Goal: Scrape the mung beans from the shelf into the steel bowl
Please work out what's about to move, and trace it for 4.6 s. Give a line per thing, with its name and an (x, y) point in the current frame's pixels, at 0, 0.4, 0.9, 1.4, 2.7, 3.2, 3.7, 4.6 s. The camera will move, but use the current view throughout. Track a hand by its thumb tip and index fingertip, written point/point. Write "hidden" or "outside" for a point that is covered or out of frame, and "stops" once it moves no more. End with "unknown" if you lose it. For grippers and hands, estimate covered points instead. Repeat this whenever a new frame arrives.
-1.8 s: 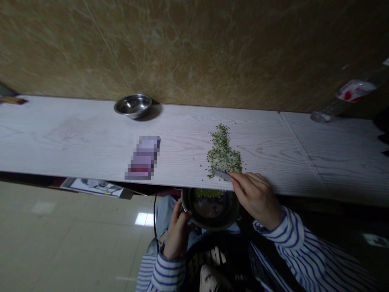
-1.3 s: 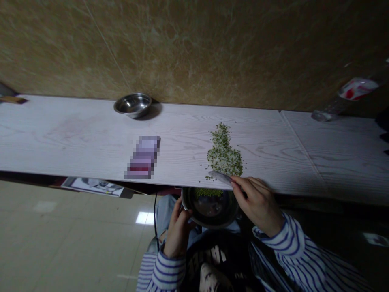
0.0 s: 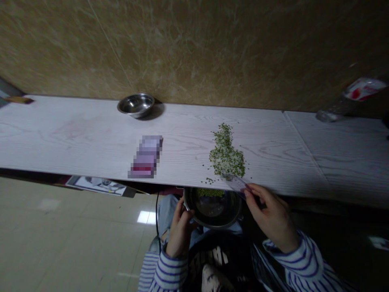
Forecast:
large steel bowl: (213, 207) (212, 206) (211, 205) (211, 204) (211, 205) (211, 205) (208, 205) (205, 205)
clear plastic scraper: (234, 182) (227, 184) (224, 183) (226, 182) (227, 180) (228, 181) (217, 181) (223, 179)
right hand: (247, 193)/(245, 186) (241, 196)/(237, 190) (238, 195)/(234, 188) (240, 192)/(237, 185) (240, 190)/(238, 183) (240, 190)/(238, 183) (231, 189)/(226, 182) (235, 188)/(231, 180)

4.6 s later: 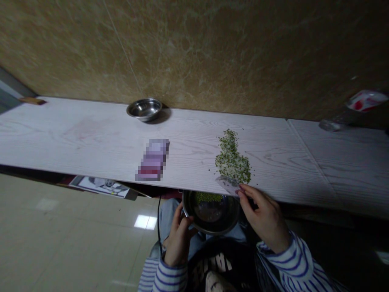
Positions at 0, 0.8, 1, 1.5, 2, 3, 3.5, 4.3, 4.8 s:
large steel bowl: (210, 211) (209, 211) (208, 210) (217, 212) (225, 215) (233, 218) stops
clear plastic scraper: (230, 185) (214, 171) (217, 171) (240, 170) (275, 174) (269, 178) (266, 185) (268, 193) (268, 189)
left hand: (191, 214)/(185, 200) (191, 213)/(186, 199) (191, 212)/(185, 199) (198, 212)/(193, 199) (206, 212)/(200, 199) (213, 216)/(206, 200) (215, 217)/(209, 202) stops
right hand: (242, 194)/(238, 186) (224, 181)/(218, 169) (225, 182)/(219, 170) (252, 182)/(250, 171) (286, 183)/(283, 176) (285, 184)/(277, 179) (283, 193)/(275, 187) (286, 204)/(280, 196) (283, 200)/(279, 192)

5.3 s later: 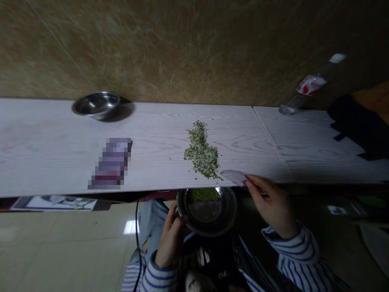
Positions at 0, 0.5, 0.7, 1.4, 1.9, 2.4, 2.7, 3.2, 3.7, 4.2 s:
clear plastic scraper: (234, 177) (233, 180) (234, 180) (235, 179) (231, 177) (229, 177) (228, 176) (225, 176) (221, 178) (218, 183)
right hand: (247, 184)/(244, 178) (249, 187)/(245, 181) (249, 187)/(245, 181) (249, 186)/(245, 180) (245, 184)/(240, 178) (243, 182)/(237, 176) (242, 182)/(236, 176) (238, 180)/(232, 175) (235, 182)/(229, 176) (234, 187)/(228, 182)

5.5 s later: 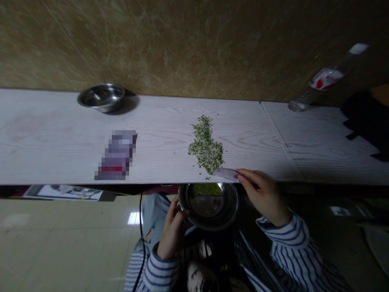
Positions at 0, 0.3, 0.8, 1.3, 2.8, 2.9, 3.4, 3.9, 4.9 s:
large steel bowl: (208, 204) (208, 204) (207, 204) (201, 203) stops
clear plastic scraper: (226, 174) (226, 178) (221, 177) (225, 177) (222, 173) (221, 174) (219, 179) (219, 175) (215, 172)
left hand: (187, 208)/(184, 193) (187, 209)/(184, 193) (187, 208)/(182, 192) (181, 209)/(177, 193) (180, 208)/(176, 194) stops
right hand: (240, 177)/(234, 172) (241, 180)/(235, 176) (235, 180)/(228, 175) (240, 182)/(234, 176) (234, 178)/(229, 172) (233, 179)/(229, 173) (234, 184)/(228, 178) (233, 181)/(228, 174) (228, 177)/(222, 170)

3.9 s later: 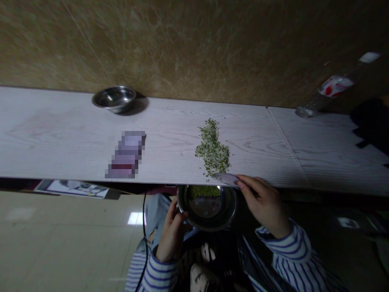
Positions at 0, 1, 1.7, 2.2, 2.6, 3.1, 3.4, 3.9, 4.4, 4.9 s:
large steel bowl: (207, 206) (204, 206) (203, 206) (200, 205) (196, 204) (194, 204) (198, 205) (193, 204) (185, 207) (189, 210)
clear plastic scraper: (226, 178) (222, 175) (221, 173) (217, 173) (211, 168) (213, 171) (206, 174) (200, 177) (191, 180) (204, 182)
left hand: (187, 210)/(182, 196) (184, 211)/(180, 195) (182, 211)/(179, 196) (180, 210)/(176, 195) (176, 211)/(172, 196) (174, 209)/(170, 195) (177, 212)/(173, 197) (173, 212)/(169, 196) (164, 218)/(161, 201) (168, 222)/(164, 206)
right hand: (241, 184)/(235, 178) (235, 180)/(229, 173) (234, 178)/(228, 172) (232, 179)/(226, 173) (224, 174)/(219, 166) (225, 178)/(220, 171) (220, 179)/(216, 170) (214, 183)/(209, 174) (204, 182)/(199, 175) (219, 188)/(215, 180)

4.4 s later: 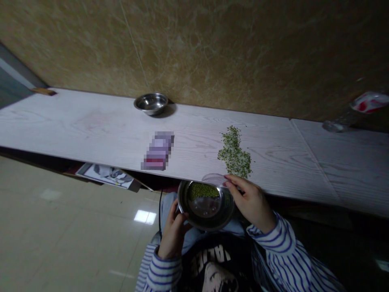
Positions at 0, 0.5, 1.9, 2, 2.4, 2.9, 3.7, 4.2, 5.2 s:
large steel bowl: (206, 204) (209, 208) (226, 210) (226, 210) (223, 210) (222, 208) (224, 205) (224, 206) (217, 205)
clear plastic scraper: (215, 179) (227, 183) (251, 174) (253, 168) (260, 129) (245, 127) (231, 123) (233, 134) (218, 124)
left hand: (188, 211)/(183, 196) (190, 216)/(185, 201) (208, 206)/(201, 196) (208, 204)/(200, 196) (204, 201)/(196, 195) (204, 198)/(195, 192) (206, 196)/(197, 190) (206, 199)/(196, 191) (199, 204)/(190, 195)
right hand: (228, 183)/(223, 176) (242, 190)/(237, 182) (264, 175)/(258, 171) (266, 169)/(261, 165) (266, 129)/(265, 126) (250, 126)/(248, 124) (235, 122)/(235, 120) (239, 133)/(235, 131) (222, 123)/(220, 121)

